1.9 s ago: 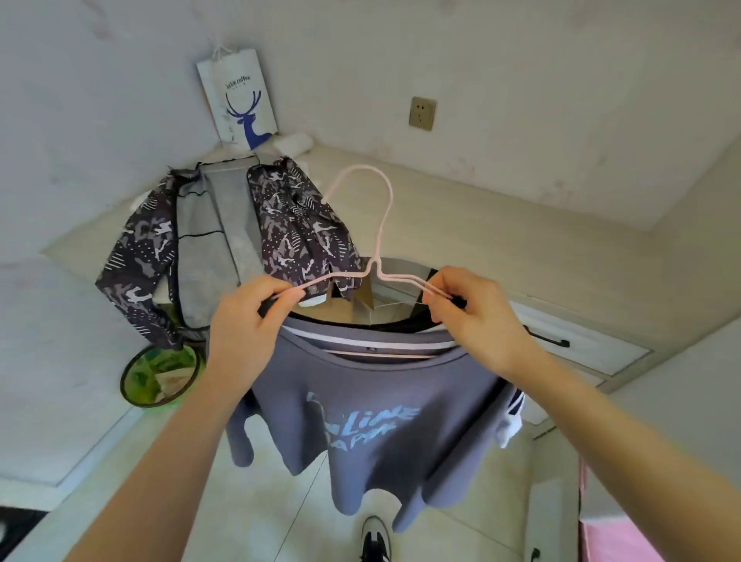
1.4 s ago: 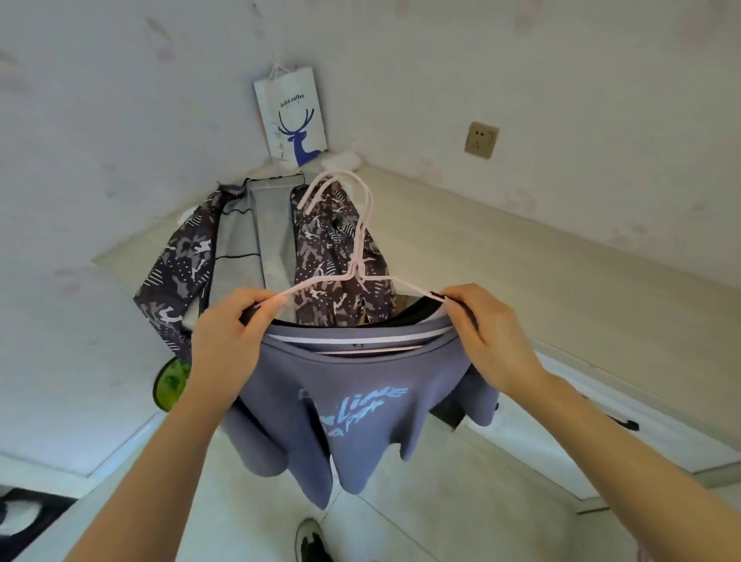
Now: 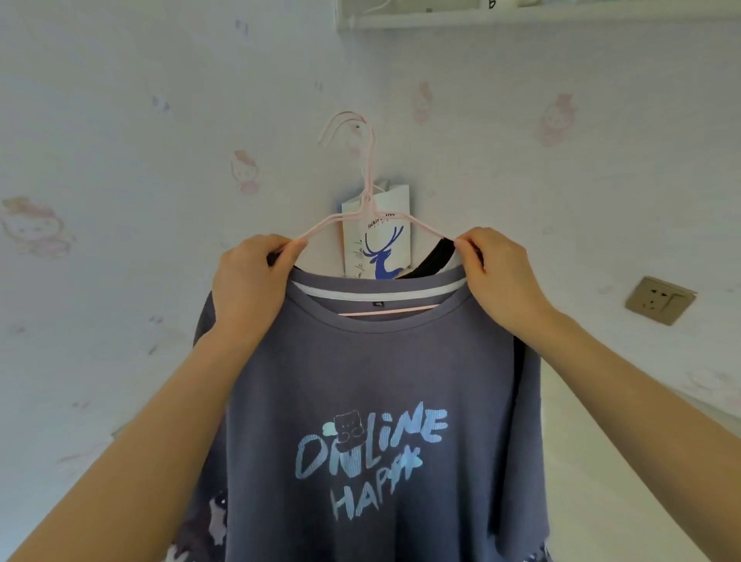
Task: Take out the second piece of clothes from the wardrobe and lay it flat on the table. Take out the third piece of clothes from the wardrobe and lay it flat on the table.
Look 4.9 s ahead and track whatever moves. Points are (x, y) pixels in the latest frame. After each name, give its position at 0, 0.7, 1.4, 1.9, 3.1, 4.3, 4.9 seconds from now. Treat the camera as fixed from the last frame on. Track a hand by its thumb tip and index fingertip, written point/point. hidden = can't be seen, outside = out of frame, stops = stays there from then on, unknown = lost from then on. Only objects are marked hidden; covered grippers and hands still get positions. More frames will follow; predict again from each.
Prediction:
gray printed T-shirt bunch on pink hangers: (370, 435) (371, 423) (360, 405) (363, 414) (358, 432) stops
left hand: (298, 234)/(298, 251) (309, 297)/(298, 317) (291, 293)/(286, 304) (296, 307)/(291, 315) (333, 373)/(327, 357) outside outside
right hand: (462, 239)/(456, 253) (408, 286)/(413, 297) (388, 277)/(391, 288) (391, 292)/(395, 300) (388, 359)/(392, 342) outside outside

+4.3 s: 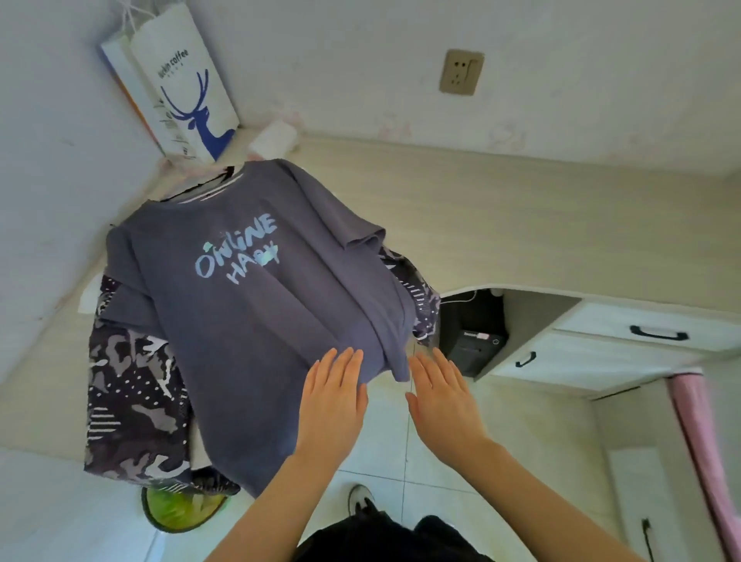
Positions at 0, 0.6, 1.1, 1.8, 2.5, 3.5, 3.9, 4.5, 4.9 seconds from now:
left hand: (361, 386)/(355, 358) (540, 511)/(540, 472) outside outside outside outside outside outside outside
right hand: (411, 406)/(419, 366) (594, 555)/(617, 514) outside outside outside outside outside outside outside

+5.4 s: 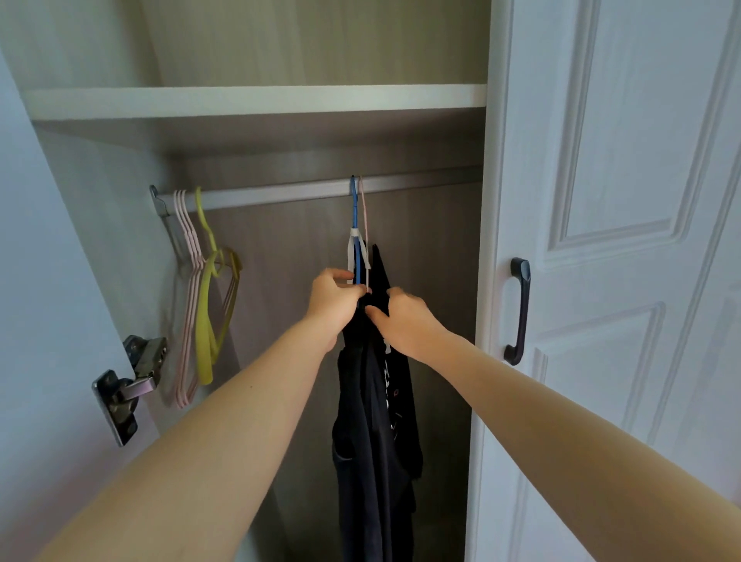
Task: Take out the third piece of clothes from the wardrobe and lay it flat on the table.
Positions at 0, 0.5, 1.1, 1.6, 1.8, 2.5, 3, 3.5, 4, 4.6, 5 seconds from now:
black drawstring shorts on blue hanger: (365, 440) (345, 427) (341, 423) (342, 405) (339, 408) (345, 540) outside hidden hidden hidden hidden
black printed shirt on pink hanger: (399, 406) (402, 396) (399, 392) (394, 380) (394, 383) outside hidden hidden hidden hidden hidden
left hand: (367, 286)/(355, 274) (361, 255)/(357, 256) (356, 250)/(363, 256) (352, 234)/(359, 234) (345, 223)/(353, 223) (329, 296)/(340, 298) (318, 416)/(339, 407) unknown
right hand: (367, 307)/(385, 305) (365, 284)/(365, 277) (360, 280)/(358, 285) (390, 253)/(375, 248) (389, 245)/(373, 242) (402, 318)/(384, 312) (500, 506)/(430, 472) unknown

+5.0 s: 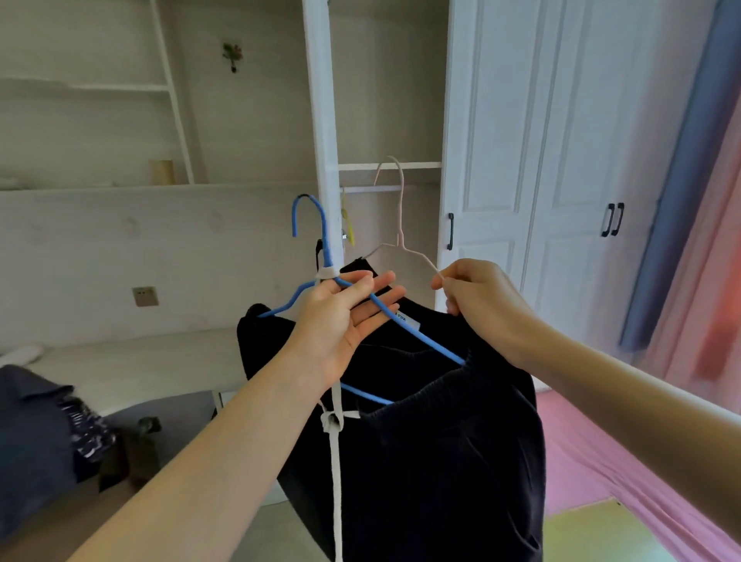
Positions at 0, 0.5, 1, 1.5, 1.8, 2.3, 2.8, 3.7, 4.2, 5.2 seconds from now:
black drawstring shorts on blue hanger: (417, 475) (263, 471) (70, 485) outside (20, 533) (75, 441) (75, 413) outside outside outside
black printed shirt on pink hanger: (405, 353) (274, 357) (135, 371) (54, 440) (68, 453) (80, 402) hidden hidden hidden hidden
left hand: (372, 278)/(376, 272) (239, 280)/(246, 275) (108, 296)/(119, 288) (45, 366)/(69, 370) (57, 379)/(77, 386) (69, 360)/(83, 353) outside outside outside outside
right hand: (454, 283)/(430, 287) (310, 275)/(286, 288) (152, 302)/(135, 315) (89, 382)/(81, 397) (68, 409)/(85, 418) (84, 370)/(86, 379) (74, 363)/(83, 366) outside outside outside

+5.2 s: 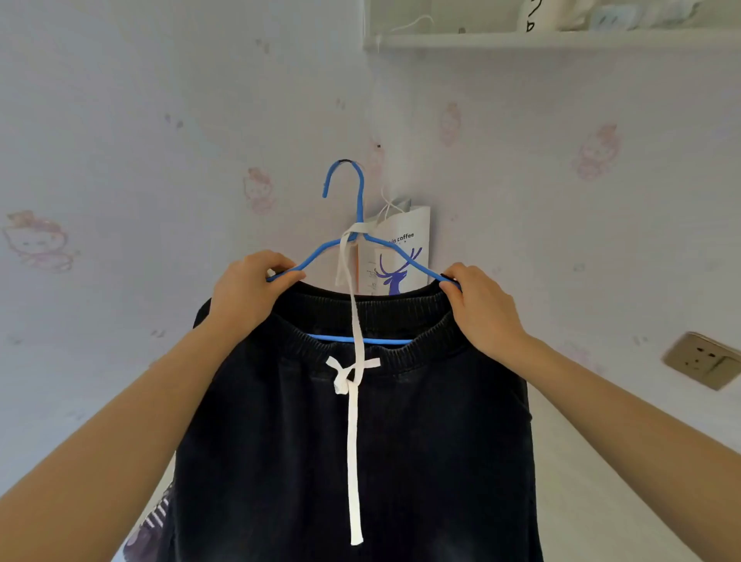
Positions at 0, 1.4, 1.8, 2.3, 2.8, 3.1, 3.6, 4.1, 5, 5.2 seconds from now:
black drawstring shorts on blue hanger: (357, 452) (358, 447) (362, 450) (369, 451) (370, 455) (366, 455) (346, 479) stops
left hand: (300, 268)/(297, 269) (299, 301)/(287, 304) (306, 316)/(292, 317) (313, 327)/(301, 324) (311, 331)/(302, 317) (322, 345)/(316, 331) (343, 427)/(343, 412) (363, 549)/(361, 523) outside outside
right hand: (443, 277)/(443, 279) (410, 288)/(411, 290) (404, 305)/(406, 307) (404, 319)/(407, 320) (404, 326)/(408, 322) (403, 345)/(408, 330) (396, 424)/(403, 396) (415, 548)/(419, 507) outside outside

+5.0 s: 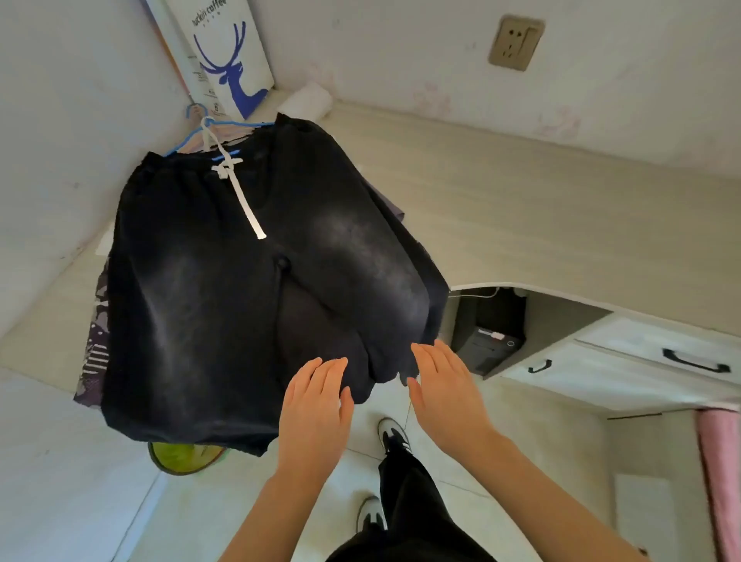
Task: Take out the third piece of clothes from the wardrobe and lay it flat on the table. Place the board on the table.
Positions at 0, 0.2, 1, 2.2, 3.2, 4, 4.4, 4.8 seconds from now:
left hand: (346, 393)/(341, 367) (374, 429)/(372, 399) outside outside outside outside outside outside
right hand: (407, 375)/(412, 340) (455, 413)/(464, 375) outside outside outside outside outside outside

